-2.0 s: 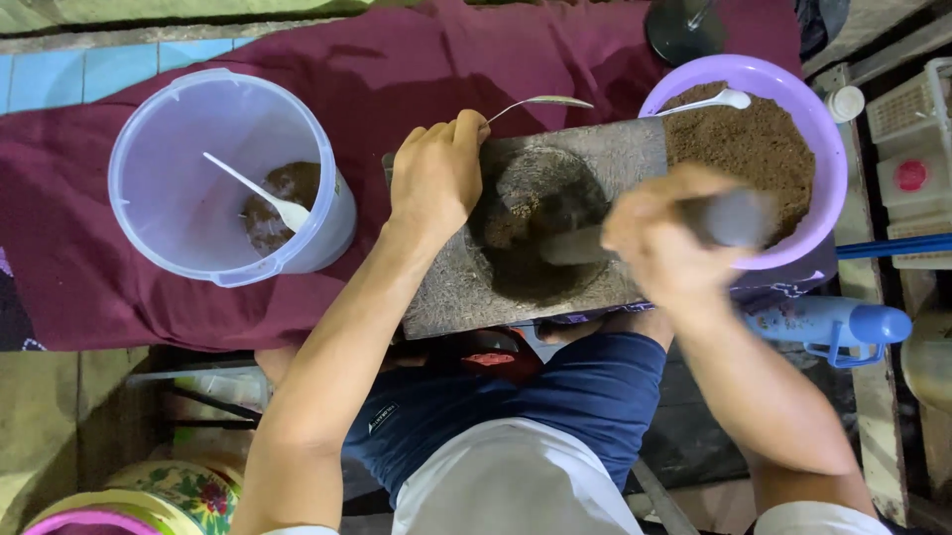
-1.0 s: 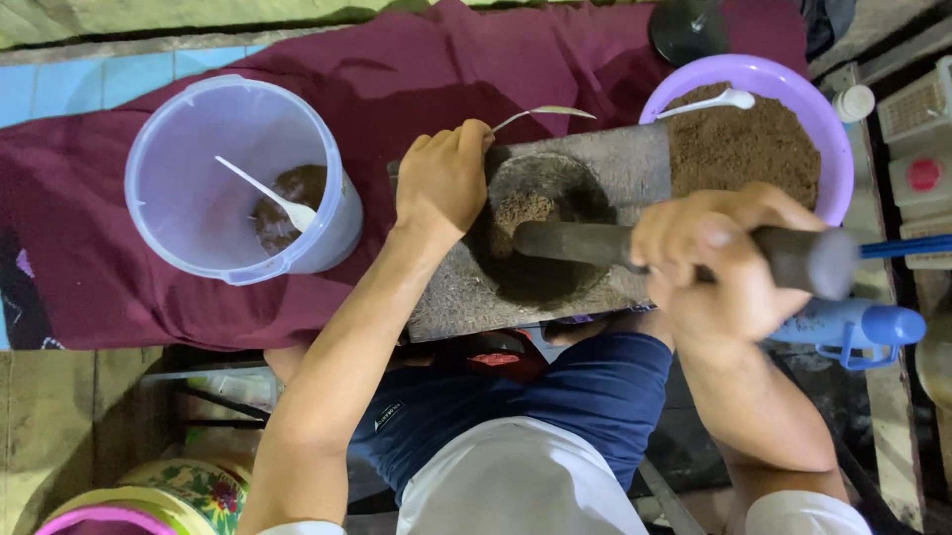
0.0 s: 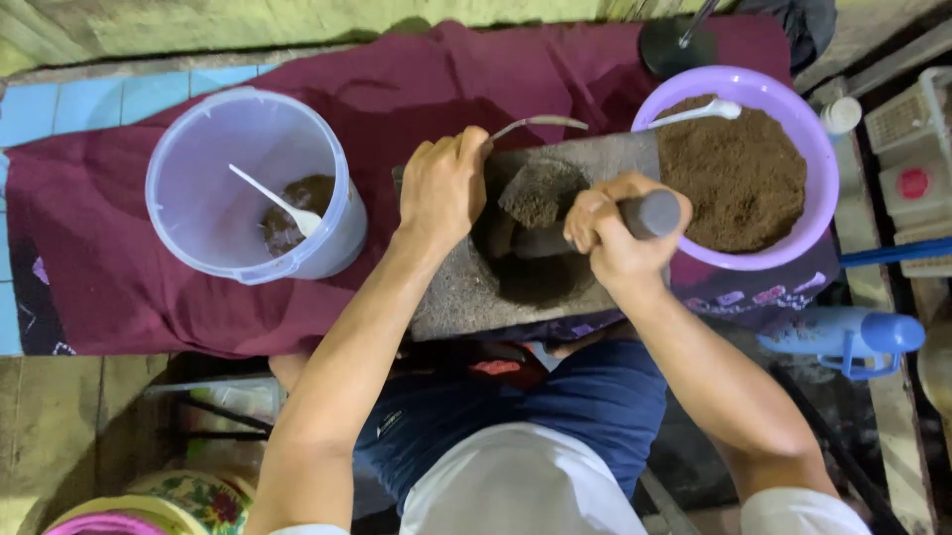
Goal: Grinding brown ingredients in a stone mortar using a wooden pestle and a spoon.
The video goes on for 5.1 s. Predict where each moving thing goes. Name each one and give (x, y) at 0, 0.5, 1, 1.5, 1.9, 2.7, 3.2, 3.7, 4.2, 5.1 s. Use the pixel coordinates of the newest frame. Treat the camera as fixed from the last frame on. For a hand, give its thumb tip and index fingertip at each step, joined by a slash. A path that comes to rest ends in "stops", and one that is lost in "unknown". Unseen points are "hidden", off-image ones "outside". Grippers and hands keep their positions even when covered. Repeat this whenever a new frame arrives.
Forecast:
dark wooden pestle: (595, 230) (591, 231) (605, 214) (684, 201) (651, 188) (618, 181) (657, 187) (667, 184) (583, 196) (648, 203)
metal spoon: (518, 123) (521, 127) (519, 121) (518, 120) (515, 87) (512, 88) (511, 93) (511, 91) (509, 93) (509, 99)
rectangular stone mortar: (535, 235) (534, 237) (533, 232) (536, 232) (530, 201) (527, 198) (527, 205) (528, 201) (530, 202) (528, 213)
left hand: (486, 145)/(478, 153) (488, 151)/(481, 157) (483, 146)/(478, 153) (481, 145)/(481, 150) (482, 121)/(477, 124) (475, 118)/(474, 126) (481, 117)/(476, 130) (479, 117)/(474, 129) (477, 122)/(473, 125) (477, 127)/(475, 130)
right hand: (581, 195)/(592, 228) (584, 200)/(598, 231) (609, 179)/(622, 208) (734, 169)/(760, 188) (663, 149)/(676, 182) (699, 144)/(697, 158) (675, 154)/(690, 174) (709, 151)/(712, 166) (582, 164)/(596, 196) (643, 176)/(661, 200)

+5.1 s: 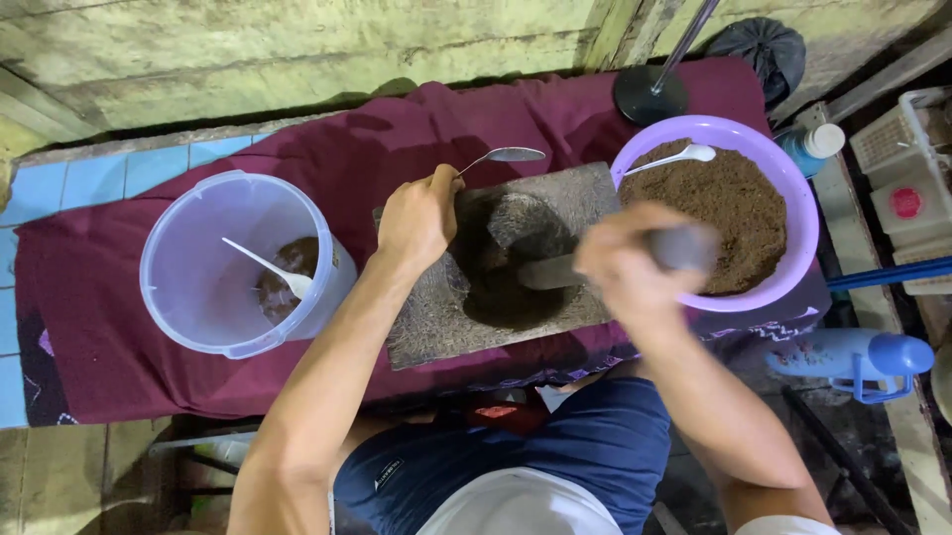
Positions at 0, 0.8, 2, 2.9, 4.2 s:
dark wooden pestle: (613, 262) (566, 257) (557, 251) (612, 264) (574, 268)
right hand: (606, 236)/(625, 258) (553, 227)/(567, 258) (552, 218)/(571, 250) (628, 234)/(640, 258) (573, 241)/(584, 276)

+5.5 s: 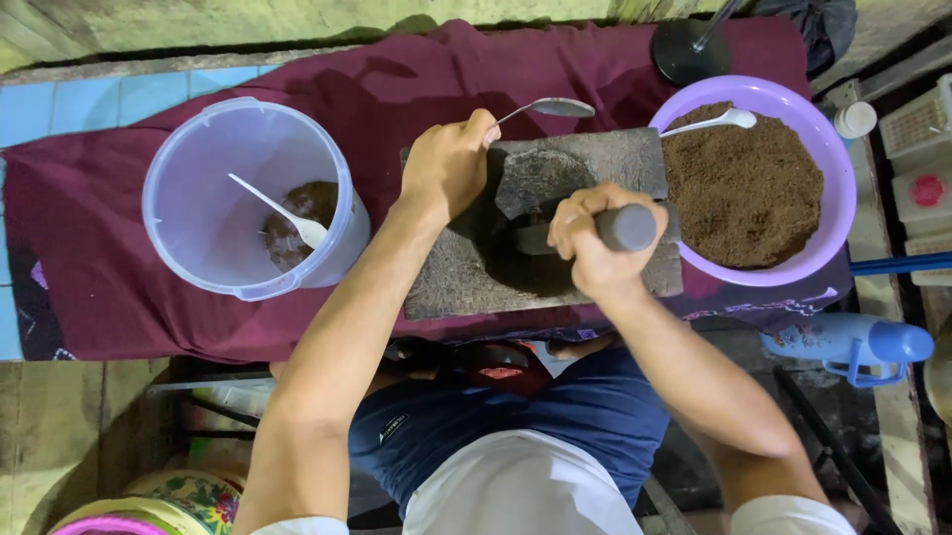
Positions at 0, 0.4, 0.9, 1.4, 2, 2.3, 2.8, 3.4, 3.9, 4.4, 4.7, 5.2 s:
dark wooden pestle: (580, 235) (636, 225) (608, 201) (590, 184) (515, 214) (407, 235) (384, 260) (385, 270) (381, 273) (380, 273) (392, 270) (396, 267)
metal spoon: (525, 107) (524, 102) (574, 103) (599, 100) (669, 120) (609, 164) (620, 221) (600, 223) (592, 230) (589, 235) (612, 216) (597, 216)
left hand: (483, 137)/(483, 138) (488, 132)/(486, 134) (549, 133)/(555, 146) (541, 194)/(557, 165) (558, 157)/(559, 178) (297, 207)/(326, 233) (247, 262)/(282, 278) (258, 287)/(282, 303) (261, 294)/(287, 309) (260, 300)/(287, 313) (273, 292)/(298, 307) (281, 284)/(305, 304)
right hand: (560, 208)/(580, 229) (640, 189)/(655, 216) (592, 157)/(581, 135) (592, 174)/(608, 82) (653, 135)/(641, 137) (620, 165)/(610, 145) (581, 211)/(583, 211) (559, 217)/(570, 218) (550, 217)/(556, 221) (536, 225)/(546, 233) (566, 207)/(572, 216) (569, 206)/(563, 217)

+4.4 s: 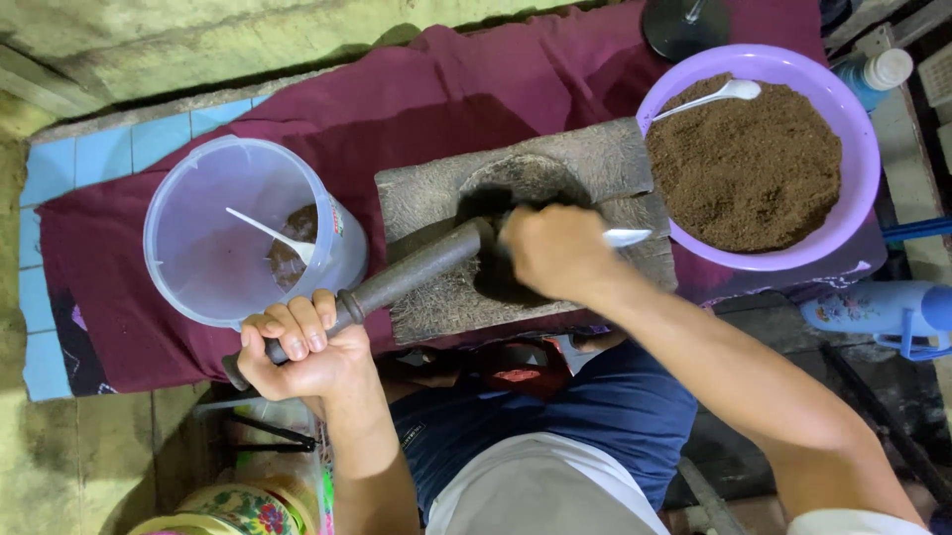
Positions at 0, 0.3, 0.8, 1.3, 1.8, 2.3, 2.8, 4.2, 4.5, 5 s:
metal spoon: (573, 238) (593, 217) (577, 219) (574, 216) (595, 219) (574, 225) (580, 225) (603, 218) (580, 232) (577, 232)
left hand: (251, 334)/(275, 345) (261, 326)/(284, 339) (266, 319)/(289, 336) (266, 322)/(291, 338) (258, 306)/(280, 312) (264, 306)/(287, 315) (264, 306)/(287, 314) (258, 309)/(289, 316) (259, 307)/(287, 311) (261, 307)/(283, 310)
right hand: (517, 234)/(530, 240) (544, 213)/(554, 220) (546, 212)/(544, 223) (537, 222)/(536, 225) (558, 207)/(558, 213) (540, 215)/(537, 219) (548, 216)/(547, 220) (565, 219)/(567, 217) (547, 219)/(548, 228) (543, 215)/(545, 225)

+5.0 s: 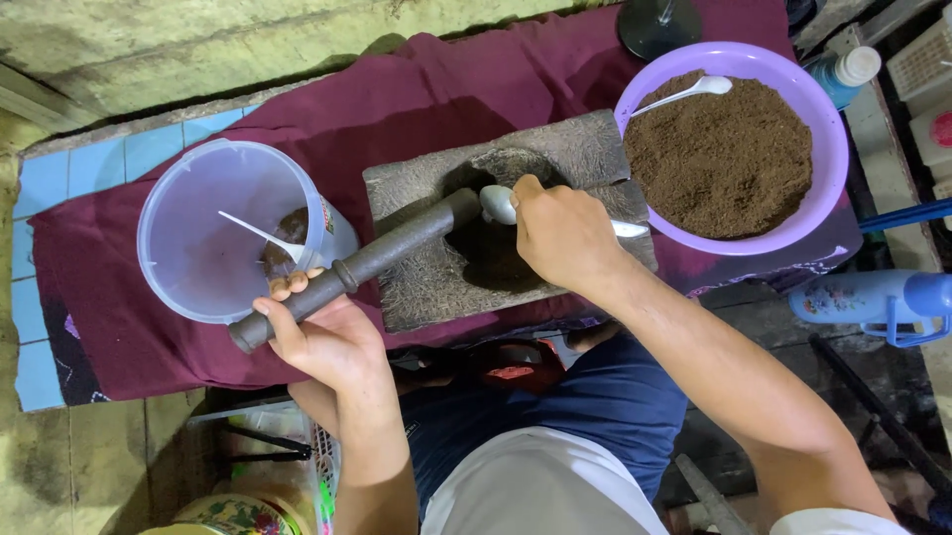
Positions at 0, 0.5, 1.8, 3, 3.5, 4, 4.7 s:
dark wooden pestle: (357, 267) (357, 267) (370, 277) (372, 282) (371, 281) (375, 288) (393, 305)
metal spoon: (562, 217) (560, 220) (576, 217) (573, 219) (569, 223) (596, 213) (614, 240)
left hand: (256, 294)/(278, 297) (256, 294)/(280, 298) (237, 318)/(283, 333) (251, 315)/(282, 336) (253, 316)/(284, 335) (232, 363)/(283, 323) (263, 339)/(290, 363)
right hand: (529, 202)/(531, 212) (528, 207)/(528, 215) (541, 210)/(546, 219) (538, 214)/(541, 224) (529, 220)/(532, 222) (561, 203)/(566, 214) (574, 237)/(584, 246)

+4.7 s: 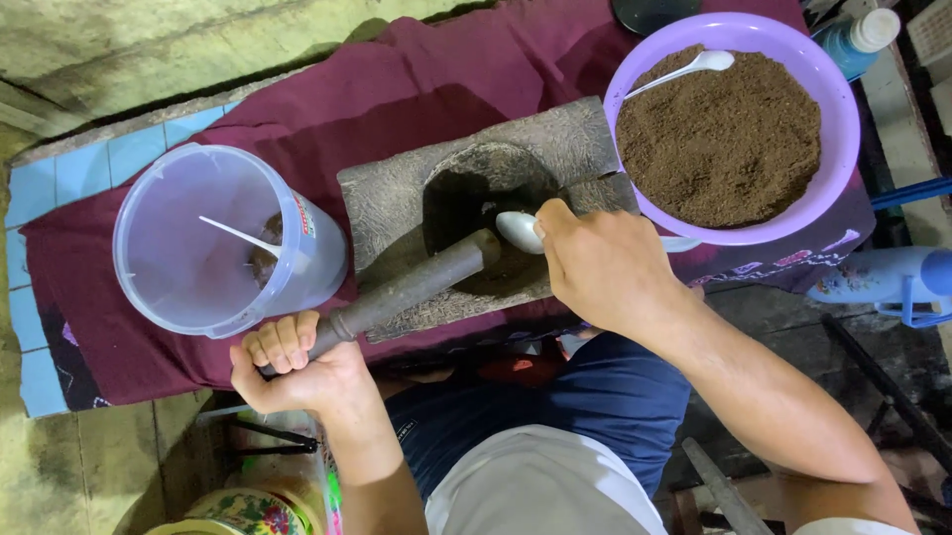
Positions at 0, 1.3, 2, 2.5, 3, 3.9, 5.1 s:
dark wooden pestle: (372, 308) (372, 306) (372, 303) (367, 298) (356, 295) (359, 303) (373, 315)
metal spoon: (593, 238) (595, 233) (587, 228) (574, 215) (597, 217) (560, 238) (585, 241)
left hand: (237, 349)/(266, 372) (242, 353)/(268, 373) (236, 358)/(263, 375) (233, 360)/(259, 375) (205, 342)/(256, 352) (215, 337)/(254, 351) (229, 384)/(270, 386)
right hand: (551, 235)/(562, 245) (548, 228)/(560, 239) (540, 229)/(551, 238) (533, 232)/(529, 225) (553, 211)/(566, 220) (520, 241)/(523, 245) (545, 247)/(548, 257)

